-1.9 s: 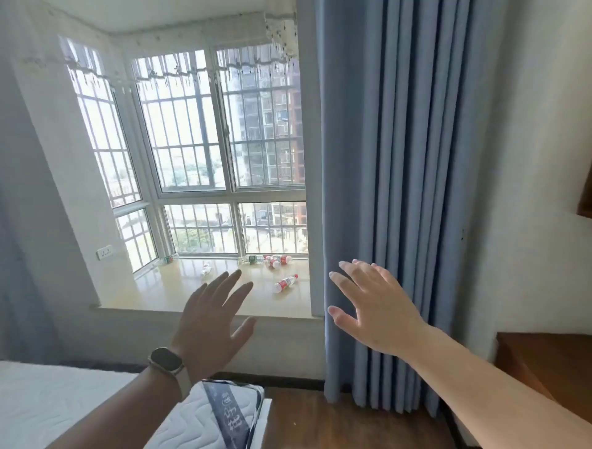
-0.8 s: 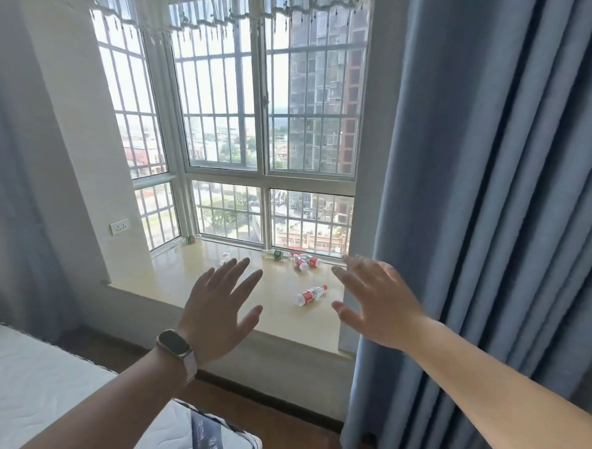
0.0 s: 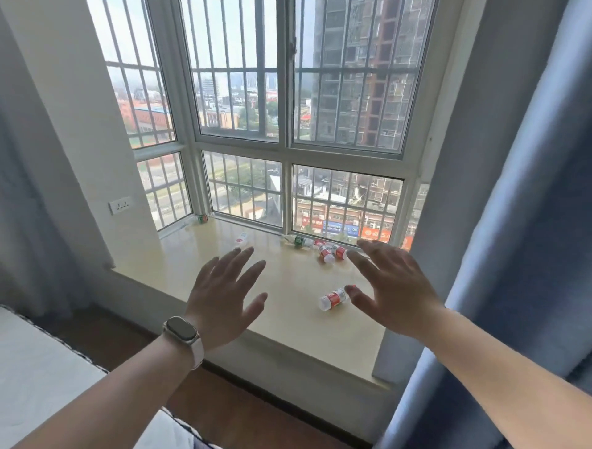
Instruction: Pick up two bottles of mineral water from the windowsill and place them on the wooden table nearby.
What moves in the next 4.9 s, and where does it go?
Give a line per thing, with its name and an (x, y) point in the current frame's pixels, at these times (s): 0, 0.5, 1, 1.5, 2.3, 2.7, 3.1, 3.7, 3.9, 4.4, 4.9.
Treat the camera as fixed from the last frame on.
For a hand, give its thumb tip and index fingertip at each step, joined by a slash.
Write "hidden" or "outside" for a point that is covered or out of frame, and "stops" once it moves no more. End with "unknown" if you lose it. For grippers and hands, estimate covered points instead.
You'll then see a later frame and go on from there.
left hand: (262, 295)/(258, 267) (296, 243)/(288, 226) (284, 220)/(277, 207) (258, 202)/(257, 194) (281, 203)/(284, 197) (302, 209)/(305, 205) (314, 217)/(316, 214) (326, 241)/(325, 241) (327, 244)/(322, 247) (331, 250)/(322, 253) (329, 251)/(322, 253)
right hand: (351, 287)/(354, 257) (350, 235)/(349, 218) (325, 219)/(324, 206) (295, 206)/(299, 199) (311, 207)/(321, 203) (331, 217)/(341, 214) (337, 222)/(346, 222) (338, 248)/(346, 249) (339, 250)/(346, 247) (336, 251)/(343, 245) (333, 252)/(341, 250)

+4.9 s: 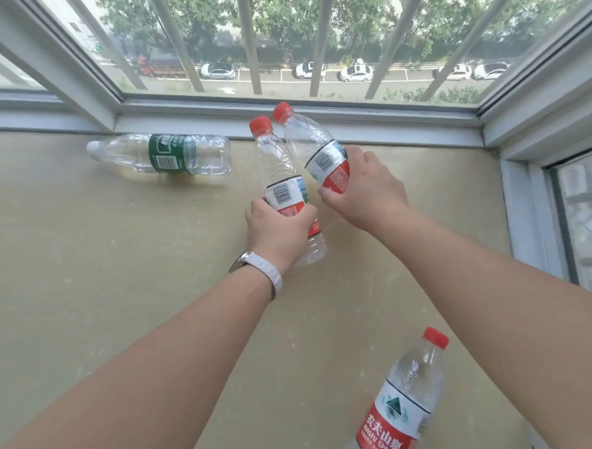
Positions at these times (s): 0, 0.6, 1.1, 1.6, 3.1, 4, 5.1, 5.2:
red-capped water bottle with red and white label: (287, 193) (302, 154) hidden hidden hidden hidden hidden hidden
red-capped water bottle with red and white label: (323, 159) (466, 120) hidden hidden hidden hidden hidden hidden
left hand: (315, 207)/(285, 208) (344, 256)/(281, 176) unknown
right hand: (321, 185)/(343, 156) (454, 191)/(508, 136) unknown

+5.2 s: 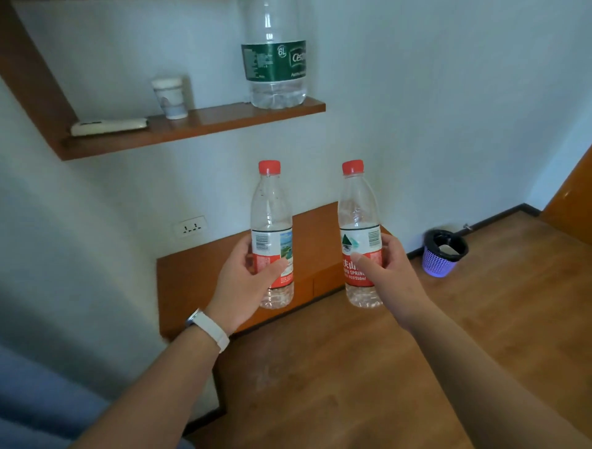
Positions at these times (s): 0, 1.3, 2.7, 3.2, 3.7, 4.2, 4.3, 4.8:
red-capped water bottle with red and white label: (273, 236) (240, 196) (235, 212) (240, 212) stops
red-capped water bottle with red and white label: (360, 236) (282, 189) (260, 203) stops
left hand: (284, 259)/(271, 233) (250, 206)/(239, 197) (243, 220)/(231, 215) (251, 218)/(237, 218) (251, 219)/(238, 218) (239, 219)/(226, 212) (239, 218)/(227, 210) (242, 208)/(234, 200)
right hand: (352, 254)/(369, 233) (280, 200)/(287, 188) (259, 217)/(263, 204) (253, 220)/(257, 208) (255, 221)/(258, 208) (265, 207)/(267, 201) (268, 204)/(269, 199) (272, 195)/(268, 189)

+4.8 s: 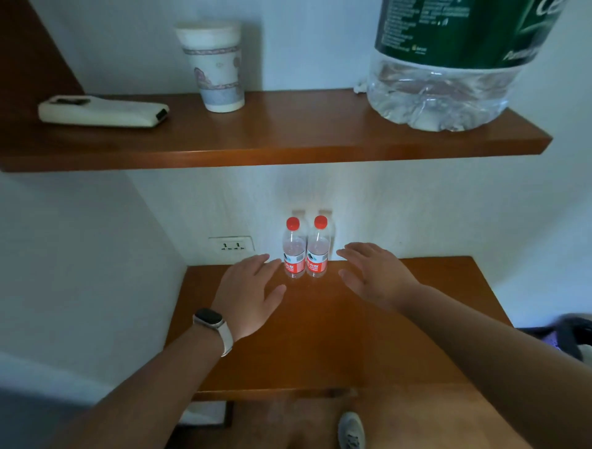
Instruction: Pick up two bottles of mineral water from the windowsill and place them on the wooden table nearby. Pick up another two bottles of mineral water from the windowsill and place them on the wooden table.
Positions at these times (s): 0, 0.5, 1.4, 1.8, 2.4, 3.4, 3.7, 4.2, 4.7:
left hand: (284, 282)/(278, 255) (275, 305)/(262, 280) outside outside unknown
right hand: (341, 271)/(339, 250) (335, 291)/(326, 273) (300, 407)/(256, 365) outside unknown

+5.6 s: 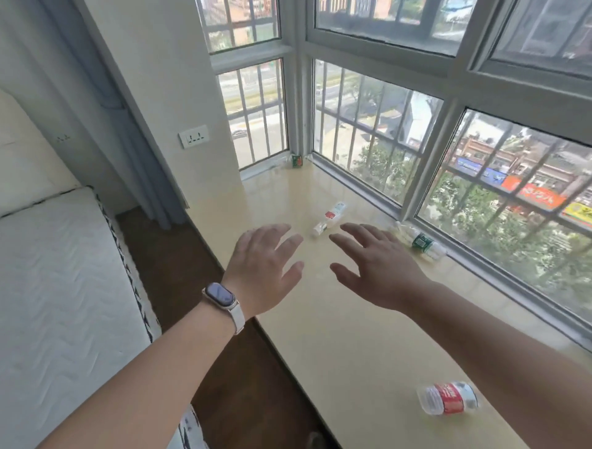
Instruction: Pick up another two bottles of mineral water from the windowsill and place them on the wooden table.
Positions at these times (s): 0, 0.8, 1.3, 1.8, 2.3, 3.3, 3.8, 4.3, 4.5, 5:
clear white-capped bottle with red, white and green label: (329, 218) (329, 218) (329, 218) (329, 218) (329, 218) (330, 222) (334, 232) (347, 225) (353, 227) (372, 209)
white-capped water bottle with green label: (420, 242) (420, 242) (420, 242) (420, 242) (420, 242) (423, 242) (420, 246) (402, 241) (408, 236) (433, 229)
left hand: (295, 263)/(292, 243) (363, 207)/(361, 197) (347, 179)/(353, 174) (345, 189)/(351, 187) (344, 209)/(348, 205) (327, 213)/(344, 214) (331, 228)/(339, 218) (349, 221)/(350, 211) (354, 221)/(356, 213) (371, 206)/(371, 195)
right hand: (335, 266)/(337, 243) (400, 215)/(403, 204) (376, 188)/(387, 188) (376, 194)/(389, 198) (397, 219)/(407, 216) (413, 241)/(419, 229) (413, 244)/(421, 237) (395, 237)/(407, 232) (398, 229)/(412, 227) (418, 218)/(438, 216)

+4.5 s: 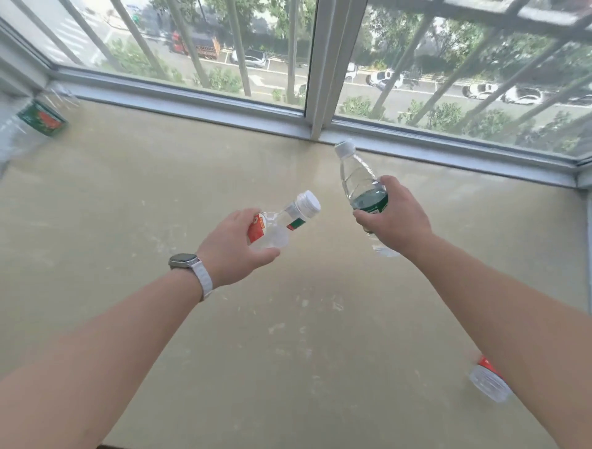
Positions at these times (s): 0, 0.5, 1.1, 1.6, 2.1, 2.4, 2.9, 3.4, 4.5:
clear white-capped bottle with red, white and green label: (270, 231) (332, 276) hidden hidden hidden hidden hidden hidden hidden
white-capped water bottle with green label: (368, 198) (507, 263) hidden hidden hidden hidden hidden hidden hidden
left hand: (278, 249)/(265, 220) (346, 302)/(327, 272) unknown
right hand: (358, 212)/(373, 186) (483, 281)/(528, 245) unknown

